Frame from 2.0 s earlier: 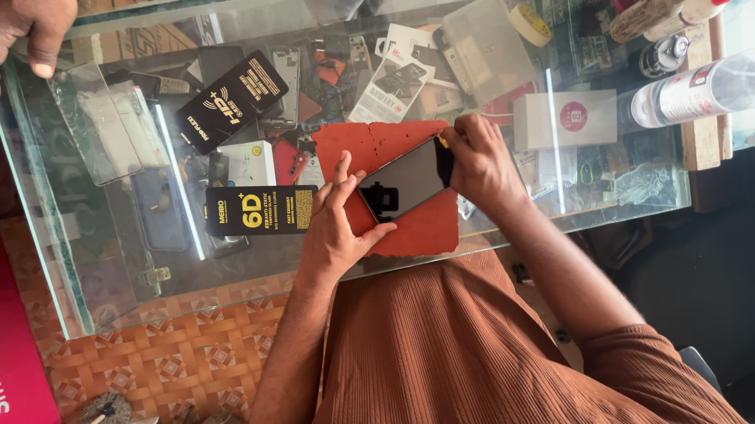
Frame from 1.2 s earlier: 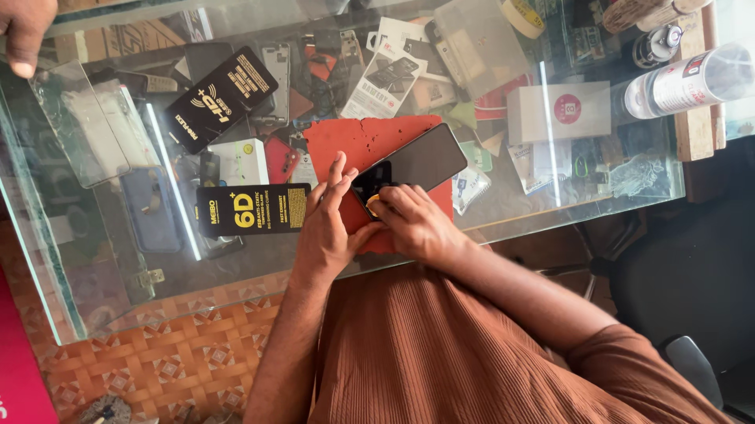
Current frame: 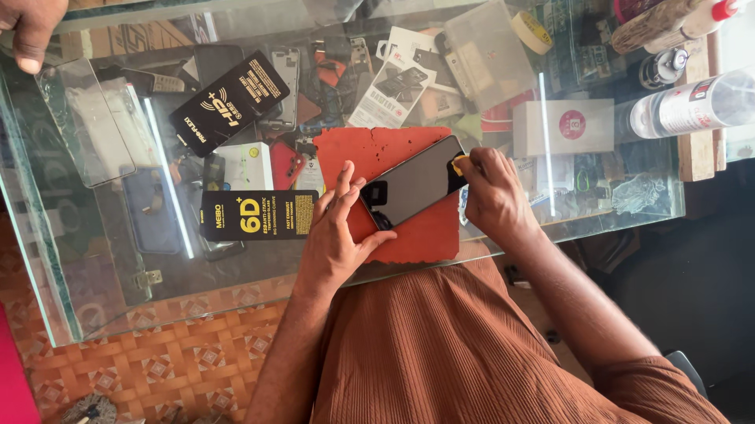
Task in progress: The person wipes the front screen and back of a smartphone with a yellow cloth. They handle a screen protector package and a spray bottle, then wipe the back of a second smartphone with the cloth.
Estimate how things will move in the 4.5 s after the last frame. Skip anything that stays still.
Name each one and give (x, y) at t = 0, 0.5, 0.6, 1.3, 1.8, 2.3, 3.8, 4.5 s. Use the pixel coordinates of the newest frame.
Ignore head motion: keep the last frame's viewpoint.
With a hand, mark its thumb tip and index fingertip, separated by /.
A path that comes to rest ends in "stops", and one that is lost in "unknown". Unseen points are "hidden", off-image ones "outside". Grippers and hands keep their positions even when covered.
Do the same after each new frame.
light blue smartphone: (414, 183) (413, 181) (415, 182) (417, 184) (420, 181) (415, 183) (385, 174) (361, 169)
yellow cloth: (459, 165) (454, 153) (460, 161) (394, 183) (371, 190) (419, 199) (524, 162) (524, 162)
clear spray bottle: (696, 106) (696, 106) (696, 106) (696, 106) (696, 106) (696, 106) (710, 127) (489, 263)
left hand: (395, 238)/(355, 188) (394, 235)/(355, 185) (394, 235)/(354, 185) (392, 235)/(354, 187) (390, 238)/(349, 180) (394, 245)/(347, 183) (338, 163)/(400, 138) (311, 165)/(373, 127)
right hand: (479, 179)/(458, 156) (483, 173)/(459, 152) (484, 173)/(458, 153) (400, 208)/(389, 181) (389, 216)/(376, 195) (426, 222)/(413, 212) (746, 116)/outside (490, 258)/(478, 146)

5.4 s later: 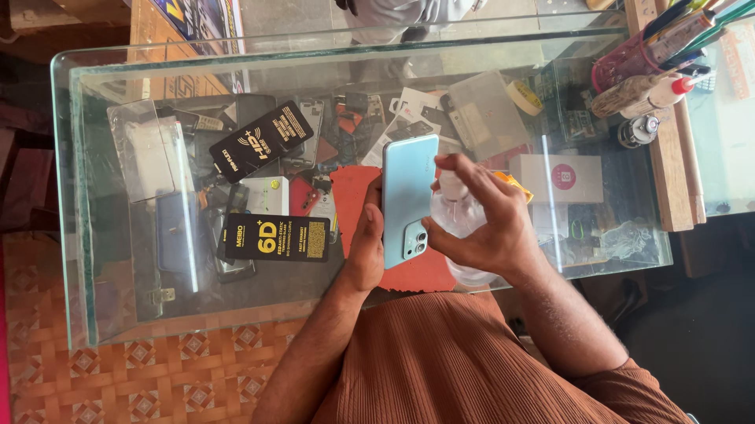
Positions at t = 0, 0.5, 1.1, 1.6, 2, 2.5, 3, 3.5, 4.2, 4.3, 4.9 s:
light blue smartphone: (408, 200) (376, 176) (381, 204) (379, 207) (384, 212) (381, 214) (383, 209) (391, 198) (384, 172) (367, 168) (372, 157)
yellow cloth: (511, 186) (511, 186) (511, 186) (511, 186) (506, 183) (536, 149) (507, 197) (414, 219) (396, 186) (399, 211) (410, 220)
clear spray bottle: (462, 230) (448, 255) (628, 177) (689, 171) stops
left hand: (365, 206)/(400, 175) (321, 187)/(370, 143) (329, 202)/(379, 168) (325, 203)/(383, 170) (332, 208)/(394, 180) (330, 209)/(384, 178) (329, 208)/(384, 172) (340, 198)/(406, 184) (357, 202)/(390, 160) (330, 190)/(369, 152) (286, 209)/(372, 136)
right hand: (429, 217)/(447, 149) (424, 264)/(423, 203) (619, 159)/(731, 148) (638, 157)/(698, 144) (497, 171)/(503, 168) (577, 125)/(579, 131) (513, 173)/(512, 166) (436, 171)/(438, 133) (383, 289)/(387, 186) (376, 315)/(373, 216) (379, 337)/(379, 230)

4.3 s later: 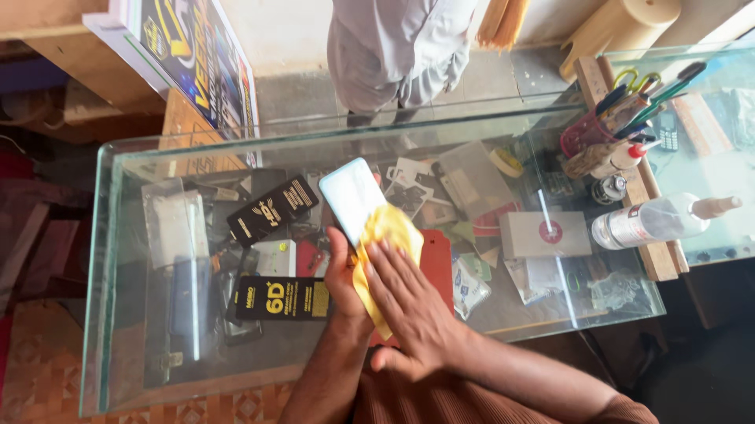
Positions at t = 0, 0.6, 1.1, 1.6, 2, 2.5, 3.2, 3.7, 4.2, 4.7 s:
light blue smartphone: (363, 217) (367, 207) (386, 220) (405, 232) (373, 227) (364, 229) (429, 303) (429, 287) (430, 284) (352, 249)
yellow cloth: (389, 253) (399, 260) (403, 219) (419, 216) (398, 279) (395, 271) (411, 245) (464, 223) (410, 240) (378, 261)
left hand: (329, 238)/(365, 203) (289, 256)/(365, 189) (338, 276)/(387, 218) (339, 285)/(396, 216) (279, 263)/(345, 197) (281, 267)/(334, 191) (392, 306)/(426, 240) (433, 288)/(429, 264) (439, 279)/(436, 268) (343, 232)/(344, 211)
right hand: (373, 356)/(369, 260) (376, 378)/(375, 273) (398, 303)/(402, 203) (385, 307)/(394, 206) (384, 396)/(379, 292) (383, 382)/(368, 272) (388, 314)/(395, 240) (390, 237)/(405, 238) (409, 211)/(427, 232) (388, 311)/(395, 247)

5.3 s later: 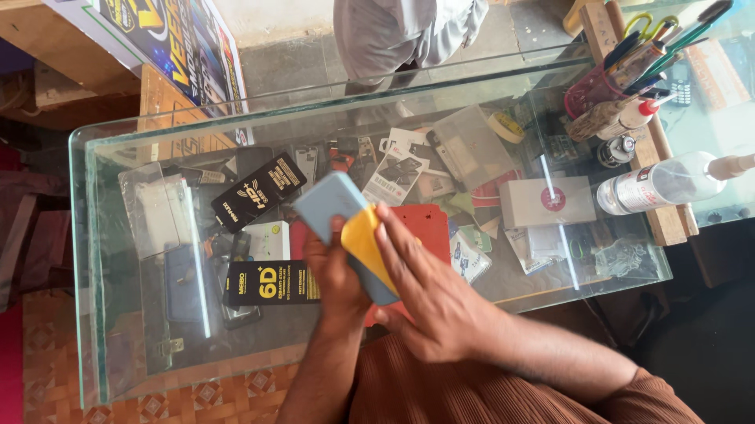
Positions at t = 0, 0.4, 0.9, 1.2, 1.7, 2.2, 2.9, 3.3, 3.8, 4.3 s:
light blue smartphone: (348, 236) (331, 228) (349, 225) (334, 232) (320, 233) (326, 236) (368, 229) (365, 230) (360, 228) (352, 235)
yellow cloth: (368, 243) (409, 289) (392, 245) (398, 243) (383, 266) (402, 274) (402, 247) (398, 244) (411, 246) (410, 260)
left hand: (342, 222)/(344, 201) (297, 214)/(319, 183) (289, 225)/(310, 177) (264, 236)/(282, 181) (252, 238)/(269, 182) (256, 244)/(272, 181) (296, 248)/(336, 184) (283, 267)/(330, 189) (287, 255)/(330, 186) (301, 219)/(305, 184)
right hand: (378, 312)/(381, 224) (440, 295)/(423, 266) (378, 335)/(361, 266) (392, 350)/(381, 262) (398, 354)/(386, 268) (402, 351)/(395, 263) (381, 364)/(366, 263) (377, 382)/(370, 262) (373, 355)/(364, 263) (424, 333)/(405, 299)

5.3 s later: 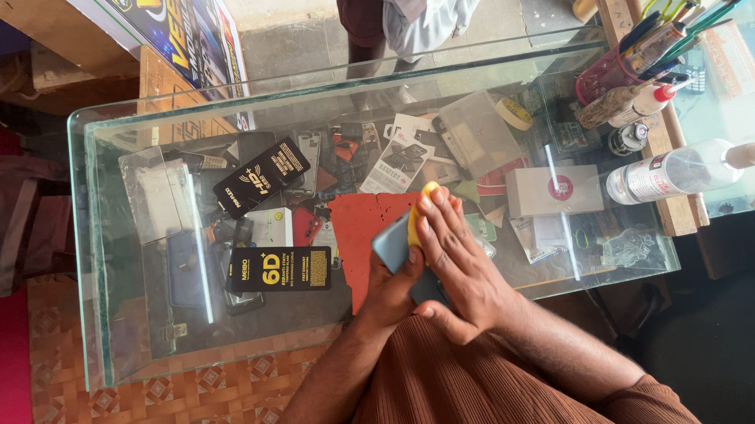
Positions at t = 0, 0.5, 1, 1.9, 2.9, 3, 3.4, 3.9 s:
light blue smartphone: (407, 257) (377, 228) (382, 247) hidden (435, 291) (433, 285) (406, 266) (392, 248)
yellow cloth: (421, 214) (418, 232) (407, 219) (421, 214) (458, 238) (451, 242) (439, 223) (483, 248)
left hand: (416, 247)/(431, 204) (308, 244)/(349, 173) (321, 217)/(361, 167) (357, 260)/(380, 189) (417, 268)/(410, 210) (419, 290)/(403, 201) (403, 265)/(392, 185) (374, 237)/(397, 195)
right hand: (421, 307)/(421, 217) (388, 363)/(371, 259) (394, 339)/(368, 237) (390, 329)/(375, 216) (422, 266)/(410, 242) (429, 241)/(420, 240) (408, 227)/(397, 199) (411, 239)/(413, 195)

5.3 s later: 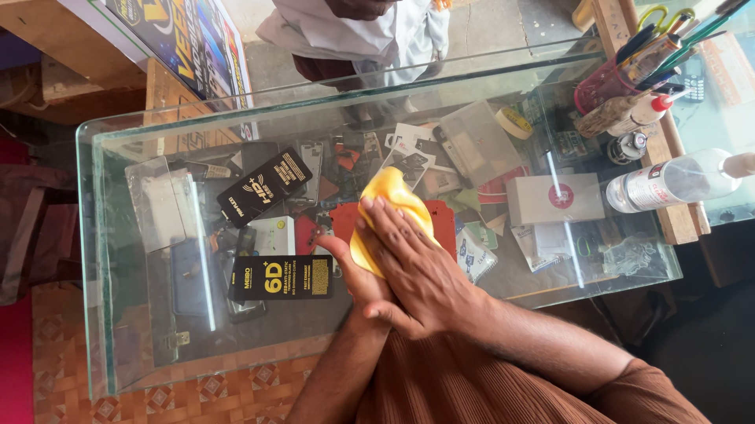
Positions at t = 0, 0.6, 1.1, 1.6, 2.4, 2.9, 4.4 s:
light blue smartphone: (389, 253) (384, 256) (429, 268) (410, 253) (408, 253) (395, 228) (405, 248)
yellow cloth: (392, 218) (421, 265) (439, 224) (445, 204) (404, 247) (402, 261) (463, 185)
left hand: (315, 242)/(378, 191) (326, 221)/(355, 215) (370, 244)/(418, 231) (349, 236)/(392, 207) (374, 236)/(411, 212) (352, 239)/(382, 211) (385, 237)/(373, 217)
right hand: (368, 309)/(368, 220) (442, 277)/(422, 262) (427, 218)/(421, 204) (454, 189)/(447, 170) (390, 300)/(380, 220) (390, 340)/(369, 254) (518, 225)/(518, 166)

